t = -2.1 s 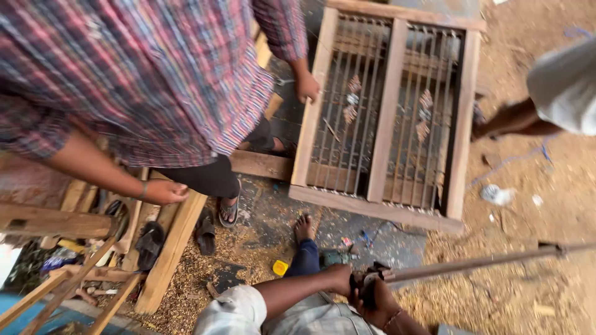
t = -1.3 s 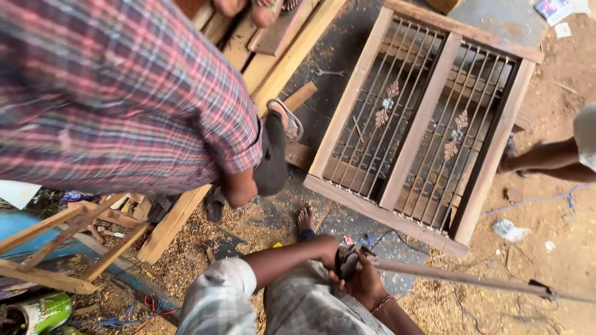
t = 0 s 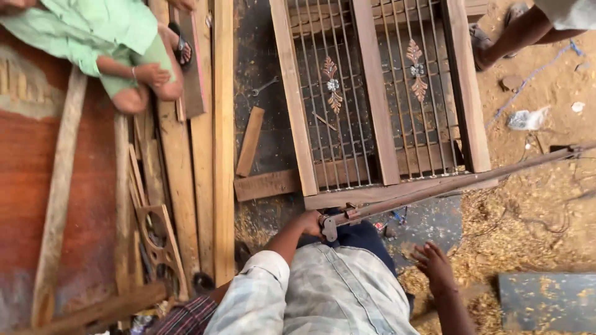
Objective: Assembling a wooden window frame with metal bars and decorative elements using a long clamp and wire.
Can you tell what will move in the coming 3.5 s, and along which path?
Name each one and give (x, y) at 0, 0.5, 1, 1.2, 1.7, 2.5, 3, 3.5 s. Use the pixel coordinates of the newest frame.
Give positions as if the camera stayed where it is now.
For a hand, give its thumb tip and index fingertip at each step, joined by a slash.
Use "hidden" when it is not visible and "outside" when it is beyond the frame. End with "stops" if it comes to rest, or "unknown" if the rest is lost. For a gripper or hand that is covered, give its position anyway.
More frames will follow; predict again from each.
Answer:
long metal bar clamp: (452, 185) (454, 169) (413, 106) (400, 96) (365, 81) (374, 91) (348, 116) (330, 115)
left hand: (324, 242)/(322, 228) (300, 221)/(303, 206) (298, 172)/(298, 162) (279, 141)/(280, 135) (241, 99)/(247, 94) (244, 106)/(249, 98) (258, 125)/(262, 116) (258, 122)/(265, 115)
right hand: (426, 245)/(422, 239) (400, 238)/(400, 233) (376, 254)/(372, 251) (339, 261)/(338, 257) (302, 212)/(304, 215) (299, 142)/(301, 144) (290, 114)/(291, 120) (339, 109)/(354, 118)

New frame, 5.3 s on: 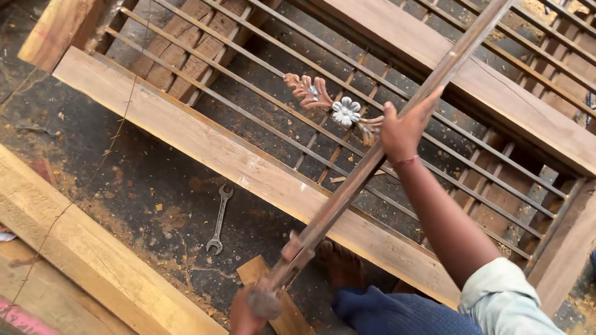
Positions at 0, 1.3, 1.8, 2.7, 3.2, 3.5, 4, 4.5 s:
long metal bar clamp: (410, 110) (356, 198) (348, 197) (371, 185) (373, 186) (378, 185) (374, 187) (390, 168)
left hand: (275, 326)/(266, 308) (287, 307)/(272, 295) (266, 290)/(289, 302) (276, 280)/(298, 298) (272, 284)/(271, 276) (282, 292)/(269, 272) (285, 334)/(277, 284) (302, 322)/(285, 287)

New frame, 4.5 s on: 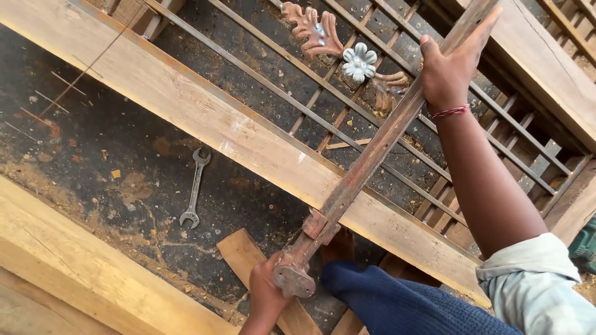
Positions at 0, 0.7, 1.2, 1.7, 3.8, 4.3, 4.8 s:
long metal bar clamp: (400, 119) (404, 118) (382, 111) (387, 109) hidden hidden (343, 191)
left hand: (294, 284)/(276, 250) (311, 289)/(298, 262) (297, 262)/(286, 239) (307, 249)/(298, 237) outside unknown
right hand: (425, 45)/(499, 12) (429, 39)/outside (427, 2)/outside outside unknown

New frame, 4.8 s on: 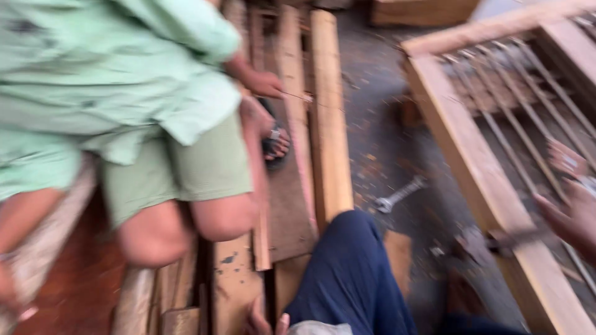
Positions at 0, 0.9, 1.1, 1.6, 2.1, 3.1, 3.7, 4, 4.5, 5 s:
long metal bar clamp: (521, 238) outside outside outside outside outside outside outside outside outside
left hand: (294, 313)/(266, 292) (445, 250)/(437, 240) (440, 250)/(431, 246) (460, 266)/(444, 257) (466, 266)/(450, 259) (471, 270)/(452, 264) (476, 271)/(452, 265) (478, 279)/(452, 265) (485, 279)/(458, 269) (472, 273)/(453, 266)
right hand: (528, 206)/(544, 175) (476, 265)/(472, 227) (473, 265)/(471, 222) (467, 273)/(470, 245) (462, 270)/(468, 245) (472, 278)/(465, 244) (472, 279)/(463, 244) (477, 283)/(468, 246) (476, 282)/(470, 247) (474, 279)/(471, 246)

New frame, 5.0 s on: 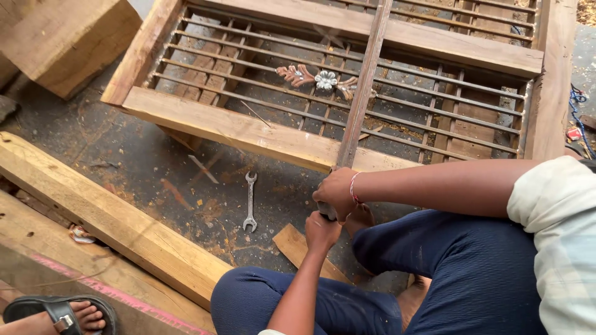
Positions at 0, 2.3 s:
long metal bar clamp: (367, 73) (361, 41)
left hand: (345, 215)/(334, 222) (358, 208)/(345, 198)
right hand: (347, 223)/(325, 202) (417, 254)/(388, 124)

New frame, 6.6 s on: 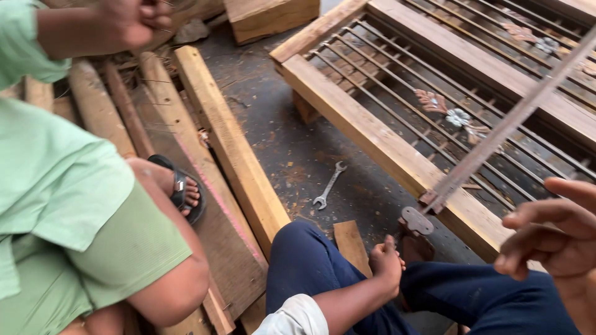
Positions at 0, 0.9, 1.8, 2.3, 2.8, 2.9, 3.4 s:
long metal bar clamp: (512, 121) (526, 131) (540, 125) (533, 132) (539, 131) (539, 128) (549, 126)
left hand: (389, 235)/(395, 248) (399, 246)/(396, 247) (395, 244)/(393, 249) (400, 251)/(394, 250) (385, 241)/(401, 263) (399, 244)/(402, 259) (412, 257)/(401, 263)
right hand: outside/(556, 188) outside/(590, 208) outside outside outside outside outside

